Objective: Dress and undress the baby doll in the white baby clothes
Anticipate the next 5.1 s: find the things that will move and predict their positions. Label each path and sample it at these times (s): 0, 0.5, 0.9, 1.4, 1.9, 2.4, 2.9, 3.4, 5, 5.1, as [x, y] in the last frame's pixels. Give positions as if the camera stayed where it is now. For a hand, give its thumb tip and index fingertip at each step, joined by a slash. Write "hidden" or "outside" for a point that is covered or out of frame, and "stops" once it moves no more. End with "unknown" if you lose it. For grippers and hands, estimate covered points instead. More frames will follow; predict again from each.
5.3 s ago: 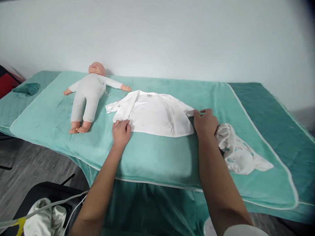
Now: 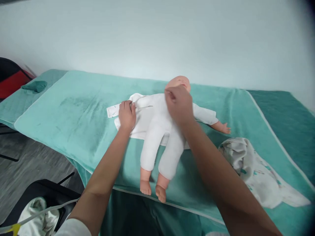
baby doll: [166, 121] [168, 117] [159, 112] [151, 110] [154, 110] [154, 112] [154, 111] [155, 111] [155, 115] [154, 116]
white printed baby shirt: [142, 121] [141, 120] [135, 113] [133, 112] [139, 112] [131, 107] [143, 108] [146, 108] [172, 125] [173, 125]
left hand: [133, 104]/[134, 103] [129, 103]/[132, 102] [133, 107]/[134, 102] [134, 103]/[135, 103] [142, 92]/[145, 92] [150, 97]/[155, 97] [142, 120]/[141, 117] [155, 125]/[157, 125] [173, 104]/[175, 99] [174, 105]/[178, 99]
right hand: [169, 94]/[163, 93] [190, 108]/[190, 103] [175, 110]/[177, 99] [165, 102]/[170, 94] [169, 104]/[172, 94] [166, 105]/[173, 96] [165, 106]/[170, 98] [166, 105]/[170, 98] unknown

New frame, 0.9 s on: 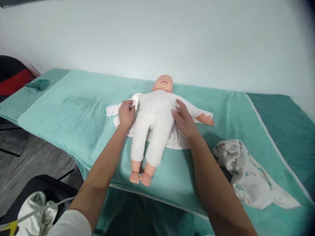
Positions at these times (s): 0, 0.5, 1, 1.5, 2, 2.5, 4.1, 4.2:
baby doll: [157, 113] [149, 110] [152, 110] [152, 112] [152, 112] [152, 112] [152, 116] [152, 116]
white printed baby shirt: [134, 113] [131, 112] [136, 112] [129, 107] [140, 108] [144, 109] [169, 125] [170, 125]
left hand: [132, 108]/[133, 103] [132, 104]/[134, 103] [140, 93]/[143, 92] [148, 98]/[152, 98] [139, 120]/[138, 117] [151, 125]/[153, 125] [171, 105]/[173, 100] [172, 106]/[176, 100]
right hand: [172, 111]/[174, 101] [162, 103]/[168, 95] [165, 105]/[169, 95] [163, 106]/[170, 97] [162, 107]/[168, 100] [162, 106]/[168, 99] unknown

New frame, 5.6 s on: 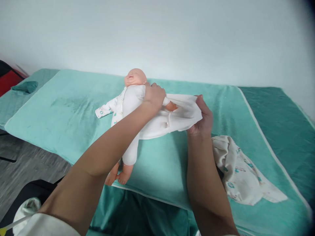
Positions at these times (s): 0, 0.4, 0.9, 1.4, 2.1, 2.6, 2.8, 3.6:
baby doll: [133, 108] [138, 114] [135, 115] [135, 117] [143, 110] stops
white printed baby shirt: [160, 122] [154, 117] [141, 113] [137, 114] [144, 106] stops
left hand: [159, 101]/[161, 97] [165, 99]/[167, 95] [139, 90]/[140, 88] [119, 108]/[122, 107] [129, 102]/[131, 100] [116, 106]/[110, 103] [112, 104]/[106, 101] [120, 155]/[124, 143]
right hand: [198, 94]/[193, 100] [161, 117]/[160, 97] [150, 140]/[139, 118] [162, 107]/[162, 117] [159, 106]/[161, 109] [181, 103]/[181, 105] [191, 104]/[192, 102] [204, 172]/[213, 161]

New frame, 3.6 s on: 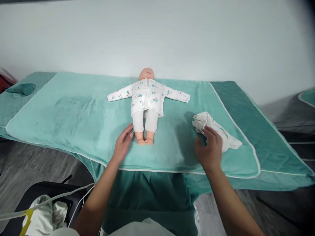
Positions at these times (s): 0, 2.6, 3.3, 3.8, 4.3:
white printed baby pants: [217, 131] hidden hidden [131, 138] [143, 117]

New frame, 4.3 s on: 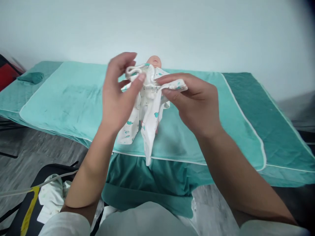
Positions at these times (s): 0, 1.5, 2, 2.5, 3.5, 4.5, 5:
white printed baby pants: [147, 105] [145, 116] [144, 121] [149, 120] [165, 114] [160, 110] [164, 115]
left hand: [144, 77]/[138, 60] [142, 84]/[142, 80] [132, 94]/[138, 87] [141, 91]/[146, 91] [162, 87]/[161, 84] [165, 95]/[157, 93] [171, 113]/[162, 114]

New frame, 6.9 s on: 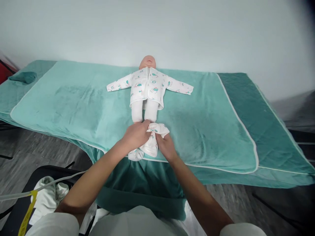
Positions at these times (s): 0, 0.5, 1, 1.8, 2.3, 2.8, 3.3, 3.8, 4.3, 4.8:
white printed baby pants: [149, 140] [151, 131] [149, 118] [146, 117] [147, 116] [147, 112] [148, 111] [149, 121] [147, 129] [147, 127]
left hand: [149, 131]/[152, 125] [156, 121]/[152, 119] [154, 99]/[152, 97] [144, 99]/[140, 104] [149, 90]/[144, 96] [141, 90]/[138, 93] [144, 98]/[141, 97] [141, 115]/[139, 117] [138, 133]/[136, 134] [134, 129]/[133, 131]
right hand: [154, 130]/[150, 128] [159, 121]/[155, 119] unknown

